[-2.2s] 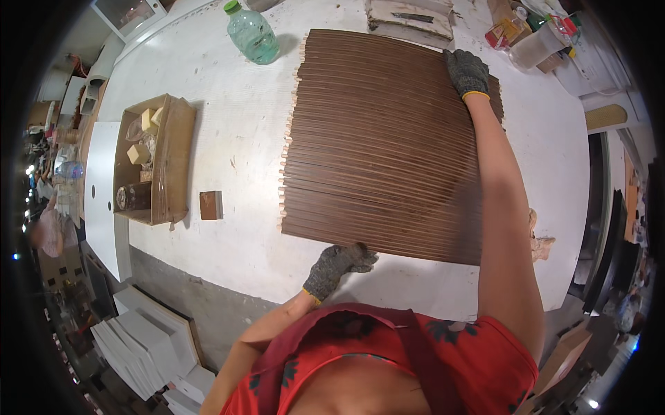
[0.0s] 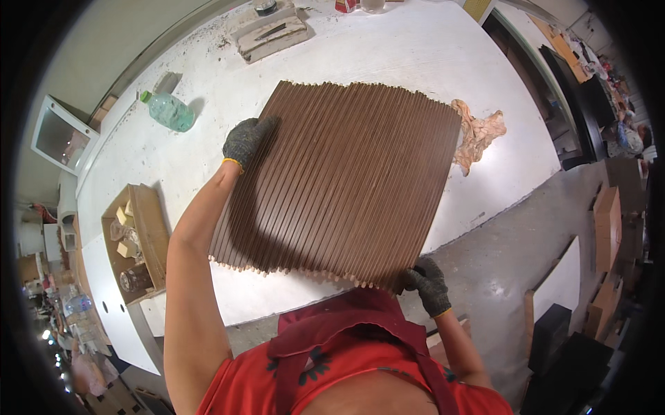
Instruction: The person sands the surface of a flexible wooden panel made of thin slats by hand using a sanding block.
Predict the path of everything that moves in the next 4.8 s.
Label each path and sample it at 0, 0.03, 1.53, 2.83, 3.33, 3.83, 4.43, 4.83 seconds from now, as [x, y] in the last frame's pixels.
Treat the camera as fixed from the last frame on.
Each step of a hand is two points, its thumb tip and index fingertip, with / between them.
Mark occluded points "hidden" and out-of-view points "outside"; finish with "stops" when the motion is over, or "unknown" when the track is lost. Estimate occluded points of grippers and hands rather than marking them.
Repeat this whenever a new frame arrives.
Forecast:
bunch of brown wooden slats: [341, 182] [340, 181] [332, 151] [315, 153] [310, 147] [316, 146] [321, 142] [324, 144]
crumpled peach rag: [476, 133] [476, 133] [490, 129] [483, 109] stops
left hand: [273, 121]/[261, 130] [272, 122]/[260, 130] [223, 229]/[221, 214] [230, 196]/[227, 180] [170, 165]/[180, 150] [186, 135]/[199, 119] [181, 161]/[198, 140] [210, 176]/[218, 166]
right hand: [408, 269]/[407, 267] [406, 270]/[406, 268] [482, 161]/[481, 150] [446, 118]/[430, 111] [457, 99]/[444, 94] [431, 79]/[418, 77] [437, 100]/[428, 96] [443, 110]/[429, 100]

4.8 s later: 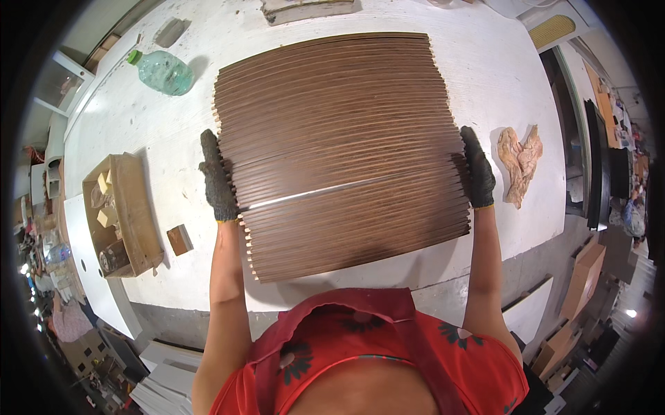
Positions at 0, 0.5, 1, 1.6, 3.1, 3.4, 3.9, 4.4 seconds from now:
bunch of brown wooden slats: [341, 154] [341, 147] [344, 141] [343, 133] [350, 138] [341, 143] [340, 140] [331, 133]
left hand: [202, 162]/[213, 144] [238, 223]/[217, 197] [292, 263]/[233, 229] [231, 166]/[196, 140] [207, 72]/[216, 59] [216, 73]/[218, 58] [212, 120]/[212, 94] [205, 139]/[214, 117]
right hand: [481, 152]/[469, 130] [492, 179]/[482, 158] [470, 203]/[475, 185] [479, 134]/[472, 118] [446, 50]/[443, 42] [437, 40]/[432, 34] [460, 96]/[445, 84] [452, 115]/[444, 99]

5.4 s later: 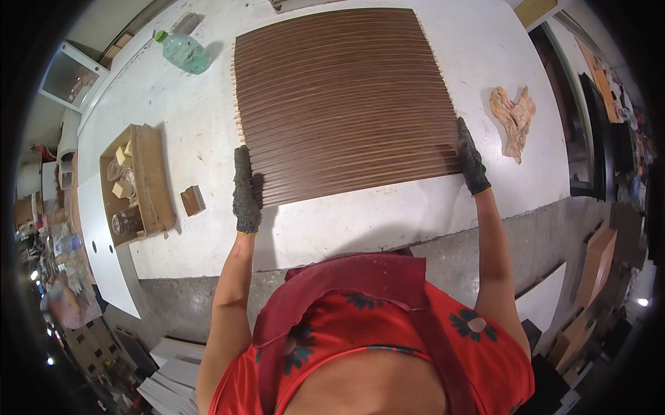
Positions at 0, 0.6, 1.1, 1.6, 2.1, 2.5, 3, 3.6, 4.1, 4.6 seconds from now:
crumpled peach rag: [513, 118] [512, 106] [500, 124] [502, 130] stops
left hand: [240, 175]/[240, 152] [206, 208]/[174, 216] [211, 198]/[176, 207] [302, 166]/[288, 122] [319, 106]/[304, 74] [304, 43]/[279, 24] [298, 31]/[278, 20] [295, 30]/[274, 23] [286, 20]/[263, 10] [284, 28]/[268, 10]
right hand: [462, 139]/[461, 120] [509, 122]/[519, 114] [494, 145]/[501, 135] [394, 155]/[398, 123] [361, 86]/[364, 58] [344, 48]/[346, 25] [351, 134]/[337, 105] [362, 201]/[350, 175] [356, 181]/[345, 149] [351, 39]/[357, 16]

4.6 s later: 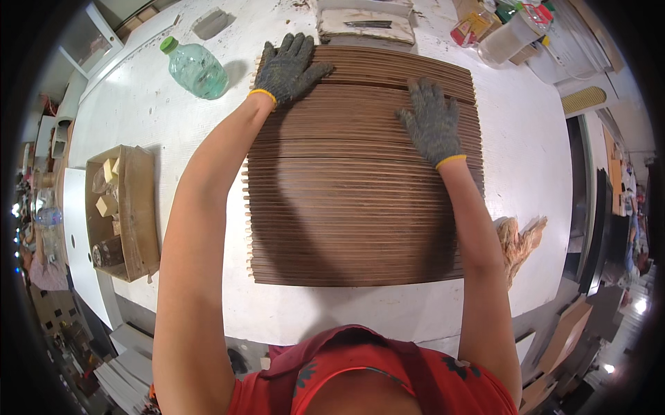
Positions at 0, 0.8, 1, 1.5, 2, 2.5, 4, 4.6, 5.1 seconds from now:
bunch of brown wooden slats: [366, 166] [364, 155] [362, 155] [364, 153] [362, 152] [364, 157] [365, 163] stops
left hand: [324, 69]/[310, 38] [318, 111]/[308, 76] [312, 111]/[302, 77] [318, 104]/[307, 73] [274, 141]/[270, 121] [286, 163]/[276, 138] [250, 207]/[233, 174] [241, 194]/[238, 165] [246, 174]/[245, 148]
right hand: [399, 113]/[414, 83] [395, 93]/[411, 67] [385, 128]/[398, 96] [424, 101]/[438, 81] [443, 144]/[444, 132] [436, 149]/[440, 142] [477, 204]/[488, 182] [492, 187]/[483, 170] [484, 172]/[486, 155]

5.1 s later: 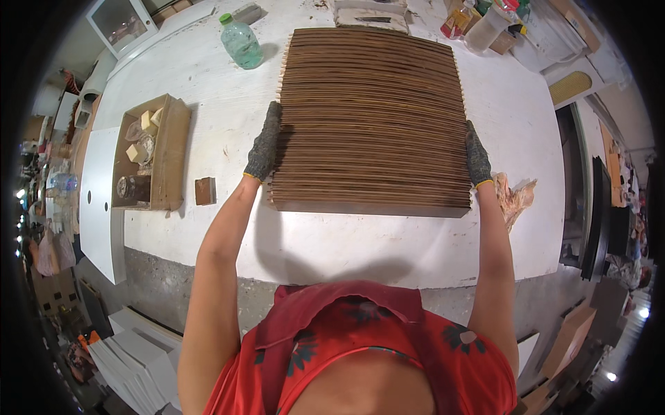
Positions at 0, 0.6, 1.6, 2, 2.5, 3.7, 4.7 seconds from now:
bunch of brown wooden slats: [374, 119] [355, 121] stops
small brown wooden block: [205, 191] [205, 191] [205, 211] [194, 229] stops
brown-stained plastic cup: [134, 188] [134, 188] [134, 188] [133, 189] [161, 103] [171, 130] [171, 130]
flat putty spatula: hidden hidden [159, 152] [159, 152] [159, 152] [150, 139] [147, 180]
left hand: [276, 122]/[275, 106] [285, 227]/[250, 196] [224, 216]/[197, 208] [215, 238]/[195, 221] [211, 242]/[193, 225] [208, 239]/[191, 223] [210, 237]/[193, 222]
right hand: [471, 134]/[474, 125] [425, 169]/[435, 141] [278, 207]/[262, 184] [133, 193]/[126, 168] [163, 89]/[164, 58] [157, 137]/[164, 123] [147, 176]/[151, 167]

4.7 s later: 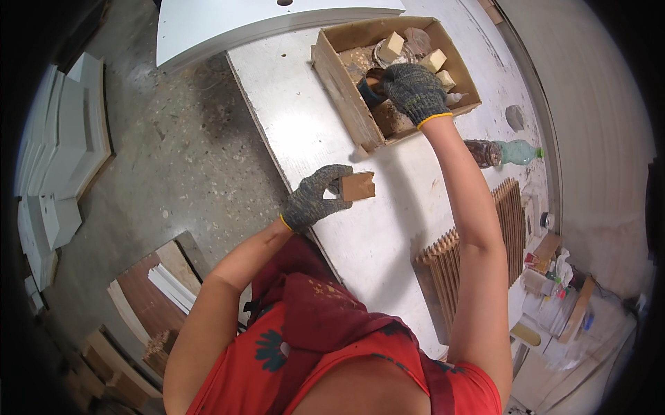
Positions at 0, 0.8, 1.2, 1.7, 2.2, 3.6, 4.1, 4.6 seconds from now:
small brown wooden block: [357, 187] [351, 139] [351, 112] [371, 96] [360, 109] [322, 119] [266, 124] [315, 138]
flat putty spatula: [378, 84] [398, 90] [404, 88] [385, 100] [382, 112] [367, 138] [323, 156] [340, 152]
left hand: [350, 206]/[348, 171] [346, 165]/[333, 122] [346, 137]/[333, 96] [371, 118]/[349, 83] [356, 131]/[342, 96] [319, 151]/[299, 100] [269, 158]/[244, 115] [316, 172]/[291, 121]
right hand: [385, 84]/[391, 82] [418, 106]/[419, 96] [424, 108]/[427, 98] [411, 119]/[410, 112] [415, 147]/[405, 121] [392, 163]/[394, 152] [349, 178]/[349, 167] [362, 163]/[354, 157]

